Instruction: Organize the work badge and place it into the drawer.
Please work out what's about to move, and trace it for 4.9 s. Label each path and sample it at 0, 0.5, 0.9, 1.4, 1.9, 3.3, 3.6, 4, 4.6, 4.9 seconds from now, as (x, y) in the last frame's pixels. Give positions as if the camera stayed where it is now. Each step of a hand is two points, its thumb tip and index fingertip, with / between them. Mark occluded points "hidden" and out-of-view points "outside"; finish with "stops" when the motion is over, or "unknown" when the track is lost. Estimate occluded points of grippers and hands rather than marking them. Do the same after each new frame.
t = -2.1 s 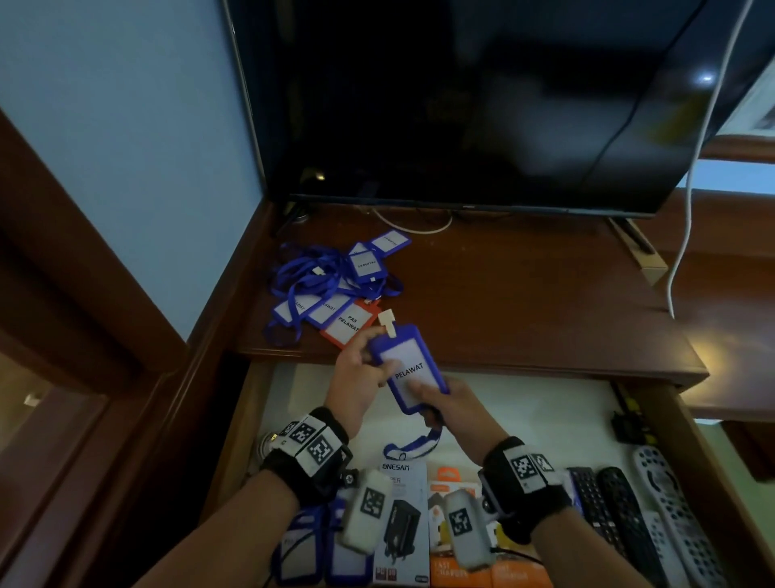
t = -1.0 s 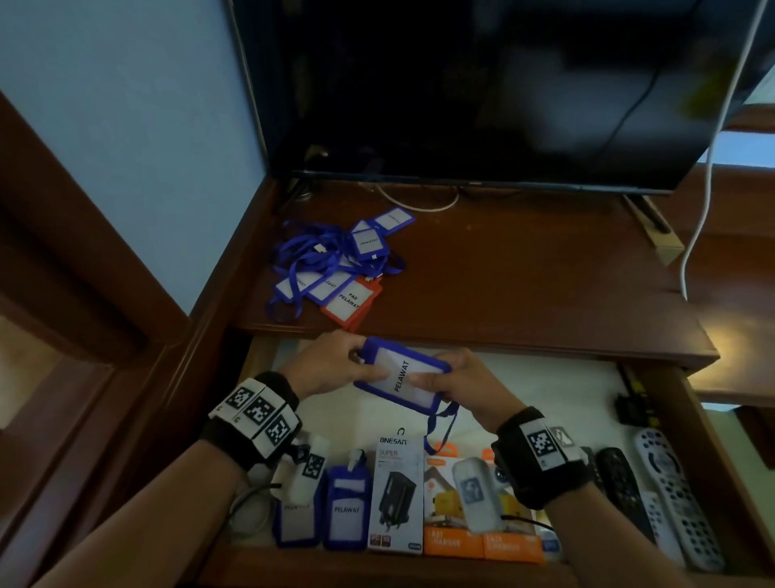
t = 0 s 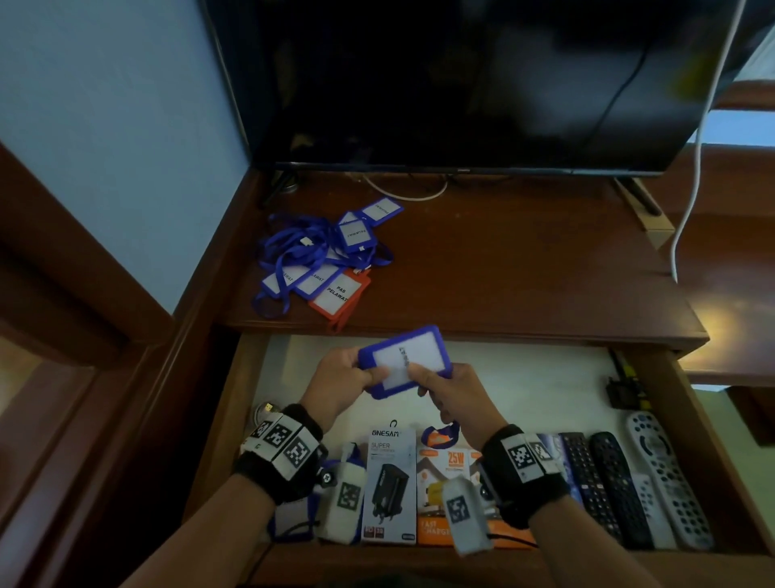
blue PELAWAT badge with lanyard: (404, 361) (422, 364) (419, 421) (408, 402) (392, 362) (385, 432) (389, 377) (366, 345) (343, 484) (348, 497)
left hand: (385, 367)/(384, 359) (401, 377)/(398, 377) (393, 412)/(392, 410) (377, 399)/(386, 387) (362, 372)/(368, 352) (345, 415)/(360, 410) (354, 379)/(367, 360) (333, 360)/(349, 344) (322, 442)/(312, 451) (332, 456)/(327, 456)
right hand: (410, 364)/(423, 390) (410, 378)/(409, 389) (418, 357)/(422, 378) (406, 391)/(412, 398) (397, 394)/(403, 414) (376, 392)/(378, 405) (369, 370)/(371, 376) (344, 372)/(339, 371) (360, 308)/(373, 298) (333, 300)/(376, 273)

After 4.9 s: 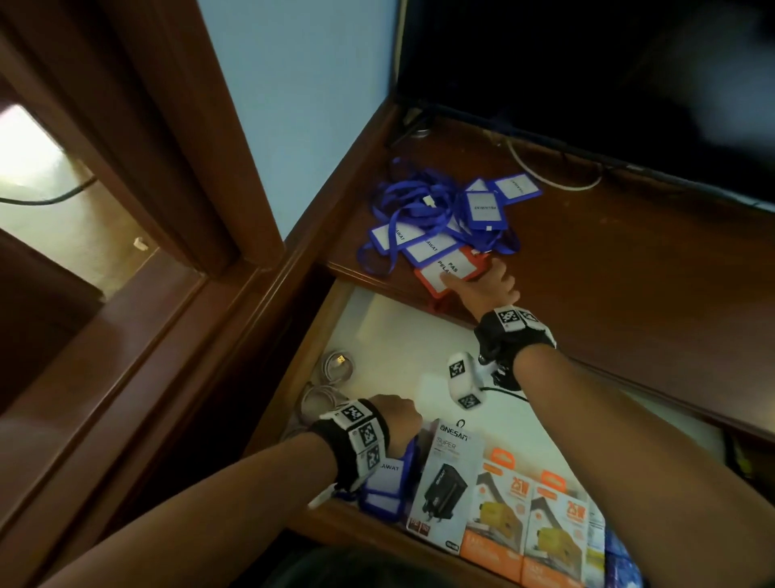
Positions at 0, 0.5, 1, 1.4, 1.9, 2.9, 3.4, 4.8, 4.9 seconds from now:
red PAS PELAWAT badge with lanyard: (449, 270) (452, 275) (512, 321) (546, 324) (674, 431) (573, 450) (550, 420) (569, 429) (567, 431)
left hand: (401, 440)/(394, 436) (416, 425)/(421, 415) (441, 316)/(448, 294) (507, 300)/(521, 286) (470, 265)/(473, 259) (604, 394)/(597, 392) (561, 364)/(569, 363) (537, 417)/(533, 409) (536, 419)/(524, 420)
right hand: (444, 278)/(496, 261) (453, 277)/(496, 271) (521, 299)/(521, 293) (552, 292)/(558, 291) (695, 414)/(700, 411) (605, 390)/(600, 381) (553, 395)/(549, 377) (567, 406)/(578, 410) (566, 409)/(578, 410)

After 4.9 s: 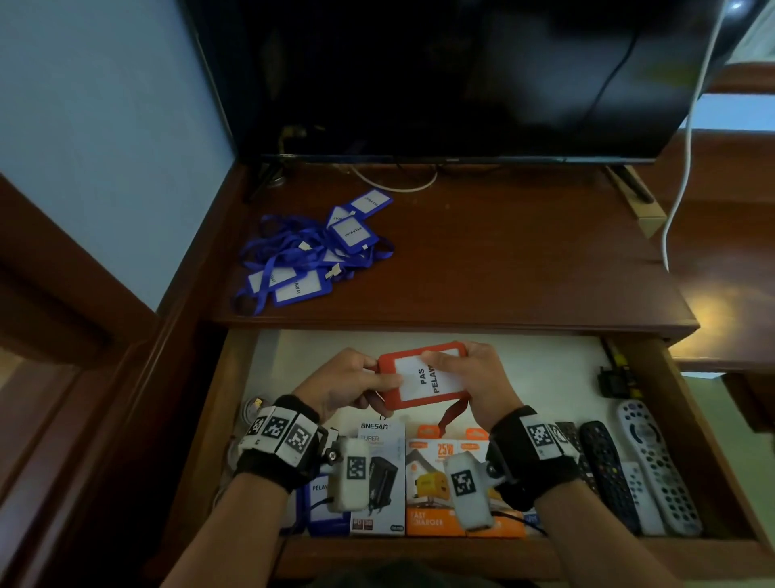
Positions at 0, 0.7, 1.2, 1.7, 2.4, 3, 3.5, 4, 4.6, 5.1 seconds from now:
red PAS PELAWAT badge with lanyard: (423, 376) (413, 350) (434, 415) (443, 388) (408, 347) (426, 432) (431, 375) (367, 340) (276, 466) (270, 493)
left hand: (402, 378)/(398, 383) (398, 354)/(397, 359) (416, 396)/(404, 407) (411, 380)/(414, 381) (386, 352)/(388, 363) (405, 410)/(401, 412) (401, 372)/(410, 366) (335, 355)/(349, 353) (271, 441)/(257, 438) (285, 467)/(273, 455)
right hand: (421, 359)/(432, 357) (417, 370)/(413, 390) (431, 374)/(440, 384) (443, 370)/(444, 381) (406, 383)/(401, 405) (424, 381)/(438, 395) (426, 368)/(425, 368) (352, 361)/(349, 367) (329, 308)/(339, 298) (292, 287)/(350, 280)

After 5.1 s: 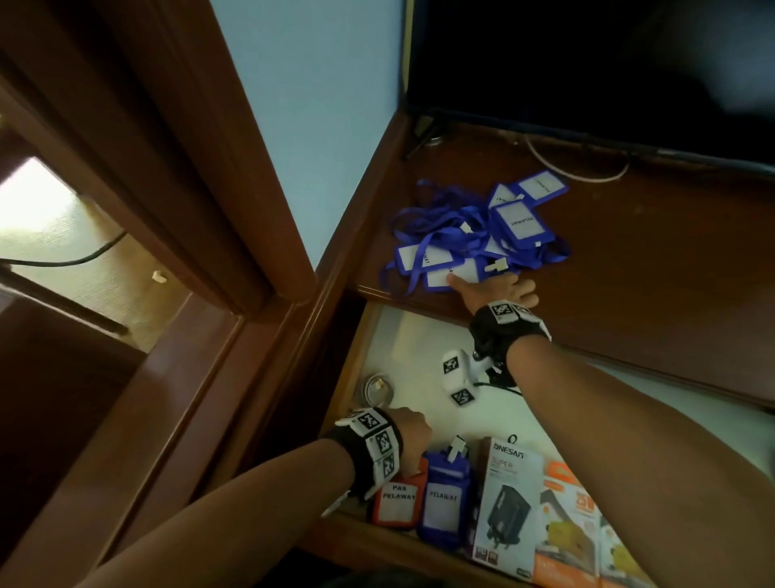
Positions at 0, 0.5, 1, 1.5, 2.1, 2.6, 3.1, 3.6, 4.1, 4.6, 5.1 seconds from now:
blue PELAWAT badge with lanyard: (452, 275) (479, 289) (593, 359) outside (662, 421) (578, 446) (586, 423) (627, 391) (626, 393) (597, 354) (588, 482)
left hand: (414, 470)/(404, 454) (437, 400)/(441, 381) (447, 311)/(432, 272) (457, 313)/(441, 266) (563, 354)/(562, 355) (597, 412)/(595, 403) (592, 386)/(594, 378) (605, 373)/(601, 359) (602, 388)/(594, 380) (569, 353)/(557, 358) (562, 455)/(572, 456)
right hand: (449, 275)/(510, 280) (479, 288)/(505, 284) (584, 338)/(602, 332) outside (670, 405)/(679, 387) (600, 409)/(619, 397) (579, 427)/(566, 421) (640, 395)/(652, 410) (649, 383)/(662, 398) (594, 416)/(592, 431) (622, 420)/(624, 438)

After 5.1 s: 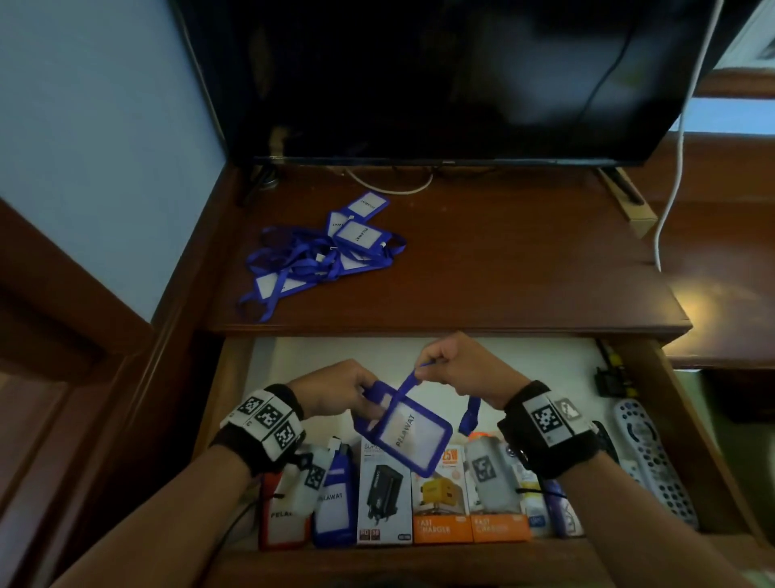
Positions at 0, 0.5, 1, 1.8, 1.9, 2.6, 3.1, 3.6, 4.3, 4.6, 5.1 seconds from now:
blue PELAWAT badge with lanyard: (404, 428) (399, 334) (385, 352) (393, 390) (389, 359) (330, 367) (324, 475) (327, 498) (333, 505) stops
blue PELAWAT badge with lanyard: (360, 235) (360, 235) (360, 235) (360, 235) (360, 235) (360, 235) (360, 235) (356, 235) (382, 241) (395, 247) (411, 329)
left hand: (385, 414)/(390, 411) (379, 346)/(386, 337) (365, 363)/(367, 364) (370, 390)/(384, 375) (373, 364)/(381, 355) (311, 381)/(319, 368) (309, 450)/(297, 458) (333, 468)/(325, 464) (312, 489)/(318, 427) (288, 496)/(305, 442) (350, 369)/(345, 322)
right hand: (416, 368)/(418, 382) (398, 363)/(403, 382) (381, 380)/(381, 399) (387, 357)/(392, 375) (389, 361)/(388, 367) (353, 376)/(344, 385) (358, 316)/(355, 324) (357, 251)/(364, 229) (387, 246)/(392, 247) (408, 259)/(400, 251) (426, 337)/(419, 330)

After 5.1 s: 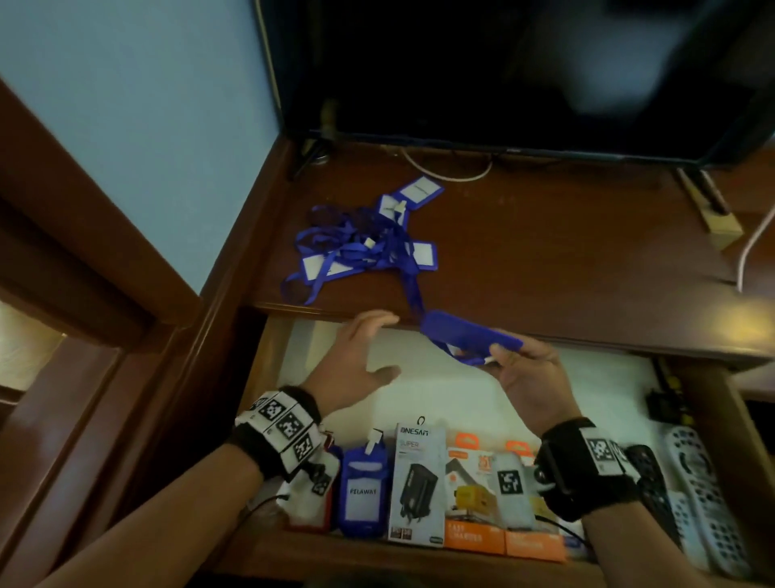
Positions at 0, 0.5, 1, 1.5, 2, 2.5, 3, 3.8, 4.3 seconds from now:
blue PELAWAT badge with lanyard: (470, 333) (560, 347) (504, 388) (472, 422) (456, 387) (475, 351) (468, 389) (473, 415) (458, 340)
left hand: (399, 367)/(396, 317) (451, 393)/(447, 395) (444, 370)/(445, 370) (497, 427)/(489, 397) (464, 366)/(466, 354) (468, 330)/(466, 319) (461, 361)/(474, 354) (445, 414)/(448, 415) (431, 354)/(435, 354)
right hand: (492, 347)/(480, 336) (586, 364)/(574, 344) (532, 396)/(531, 389) (501, 399)/(492, 375) (497, 357)/(481, 381) (487, 365)/(477, 369) (484, 390)/(485, 406) (479, 398)/(496, 409) (453, 392)/(469, 418)

